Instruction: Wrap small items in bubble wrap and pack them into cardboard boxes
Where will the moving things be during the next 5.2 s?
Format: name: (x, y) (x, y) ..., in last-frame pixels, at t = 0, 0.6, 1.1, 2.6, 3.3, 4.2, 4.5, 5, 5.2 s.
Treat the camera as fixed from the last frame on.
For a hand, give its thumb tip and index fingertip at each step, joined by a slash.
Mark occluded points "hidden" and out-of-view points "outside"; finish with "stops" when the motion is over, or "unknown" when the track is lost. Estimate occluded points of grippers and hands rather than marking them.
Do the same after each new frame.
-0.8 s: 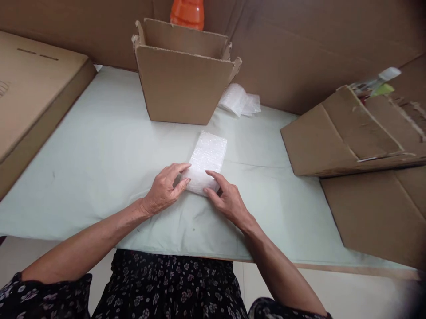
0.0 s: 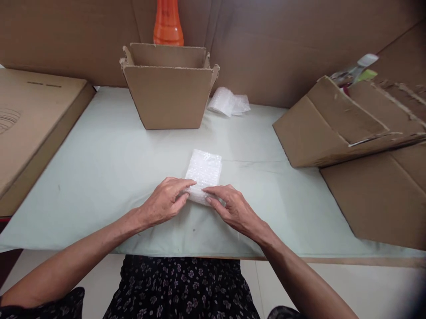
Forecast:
bubble wrap strip: (202, 177) (204, 180) (200, 174) (174, 66) hidden (99, 137) (99, 137) (171, 140) (141, 147)
cardboard box holding a white carton: (169, 90) (169, 90) (169, 90) (161, 135) (152, 141) (155, 139) (155, 139) (221, 149) (186, 148)
left hand: (186, 191)/(197, 183) (193, 187)/(202, 177) (191, 179)/(184, 163) (102, 153)/(103, 135) (103, 158)/(97, 141) (98, 164)/(41, 138) (117, 175)/(102, 156) (176, 173)/(171, 153) (156, 182)/(146, 164)
right hand: (209, 194)/(203, 189) (212, 194)/(207, 183) (210, 179)/(204, 173) (166, 78)/(159, 75) (105, 129)/(111, 136) (126, 115)/(112, 119) (203, 152)/(205, 139) (241, 174)/(243, 172) (219, 171)/(220, 167)

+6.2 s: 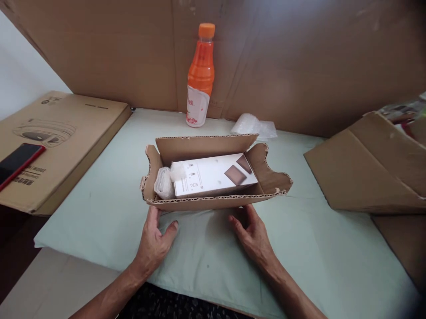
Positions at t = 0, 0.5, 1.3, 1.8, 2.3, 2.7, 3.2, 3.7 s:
bubble wrap strip: (164, 183) (163, 176) (178, 183) (261, 206) hidden hidden hidden hidden
cardboard box holding a white carton: (210, 177) (209, 177) (220, 172) (328, 234) outside outside stops
left hand: (175, 220)/(168, 199) (174, 213)/(168, 194) (185, 220)/(177, 200) (244, 239)/(241, 220) (358, 246)/(365, 232) (329, 263)/(343, 251) (281, 258)/(300, 262) (279, 251)/(300, 251)
right hand: (230, 214)/(232, 200) (229, 218)/(231, 204) (237, 203)/(240, 192) (323, 286)/(324, 272) outside outside outside outside

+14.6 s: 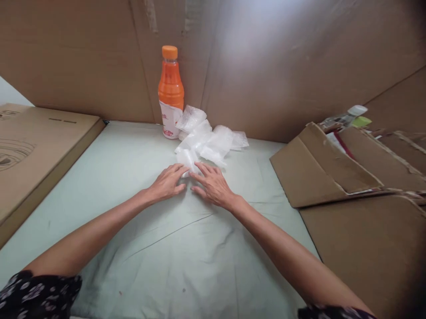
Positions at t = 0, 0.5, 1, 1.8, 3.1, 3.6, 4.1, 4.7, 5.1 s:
cardboard box holding snack packets: (323, 168) (323, 168) (316, 170) (208, 209) (152, 161) (155, 160) (146, 157) (139, 153) (139, 153)
long bubble wrap sheet: hidden hidden hidden hidden hidden hidden hidden (218, 158) (229, 180)
folded bubble wrap piece: (217, 145) (217, 145) (217, 145) hidden hidden (218, 137) (223, 165) hidden hidden
left hand: (183, 183)/(189, 169) (189, 178)/(190, 170) (179, 176)/(182, 174) (159, 248)/(155, 218) (131, 189)/(122, 182) (131, 189)/(124, 181) (124, 185)/(119, 178) (110, 188)/(97, 174) (186, 262)/(177, 206)
right hand: (194, 186)/(190, 173) (206, 172)/(205, 160) (322, 150)/(327, 151) (244, 238)/(238, 230) (236, 172)/(235, 166) (228, 147)/(226, 151) (184, 196)/(181, 176) (234, 159)/(227, 159) (252, 199)/(243, 195)

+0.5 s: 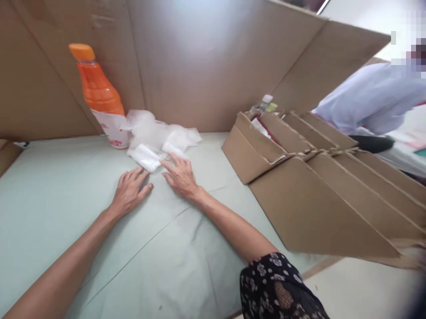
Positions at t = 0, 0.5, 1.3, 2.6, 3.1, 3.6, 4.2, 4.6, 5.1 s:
cardboard box holding snack packets: (260, 146) (253, 148) (172, 209) (101, 176) (104, 174) (89, 174) (70, 173) stops
long bubble wrap sheet: hidden hidden hidden hidden hidden hidden (171, 157) (156, 183) (163, 226)
folded bubble wrap piece: (176, 142) (176, 142) hidden hidden (170, 136) (176, 162) hidden hidden hidden
left hand: (152, 183)/(152, 174) (139, 184)/(143, 180) (124, 271)/(114, 239) (77, 217)/(62, 212) (78, 216)/(68, 210) (68, 214)/(58, 208) (42, 226)/(14, 214) (144, 277)/(128, 221) (154, 268)/(145, 232)
right hand: (166, 172)/(163, 160) (252, 131)/(256, 131) (206, 226)/(202, 219) (193, 166)/(192, 160) (180, 143)/(180, 147) (145, 204)/(138, 184) (185, 155)/(180, 156) (175, 197)/(175, 193) (183, 183)/(182, 176)

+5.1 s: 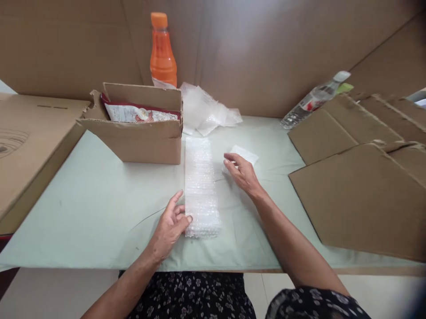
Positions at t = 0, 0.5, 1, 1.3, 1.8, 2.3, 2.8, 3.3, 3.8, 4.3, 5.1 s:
cardboard box holding snack packets: (141, 127) (141, 127) (141, 127) (141, 127) (141, 127) (141, 127) (141, 127) (141, 127) (147, 127) (146, 124) (193, 136)
long bubble wrap sheet: (201, 188) (202, 184) (199, 165) (198, 165) (201, 165) (198, 184) (196, 196) (196, 205) (210, 101) (138, 131) (180, 139)
left hand: (194, 213)/(182, 192) (195, 210)/(198, 202) (191, 184)/(182, 170) (183, 184)/(183, 172) (189, 190)/(195, 178) (189, 198)/(193, 190) (187, 204)/(190, 194) (189, 205)/(182, 183) (127, 140)/(133, 129) (125, 136)/(131, 128) (154, 170)/(143, 146)
right hand: (221, 158)/(218, 153) (222, 208)/(208, 190) (215, 195)/(210, 187) (207, 193)/(203, 181) (212, 190)/(204, 186) (211, 203)/(205, 197) (207, 213)/(202, 203) (202, 209)/(198, 191) (209, 117)/(210, 115) (149, 128)/(148, 131) (208, 155)/(209, 150)

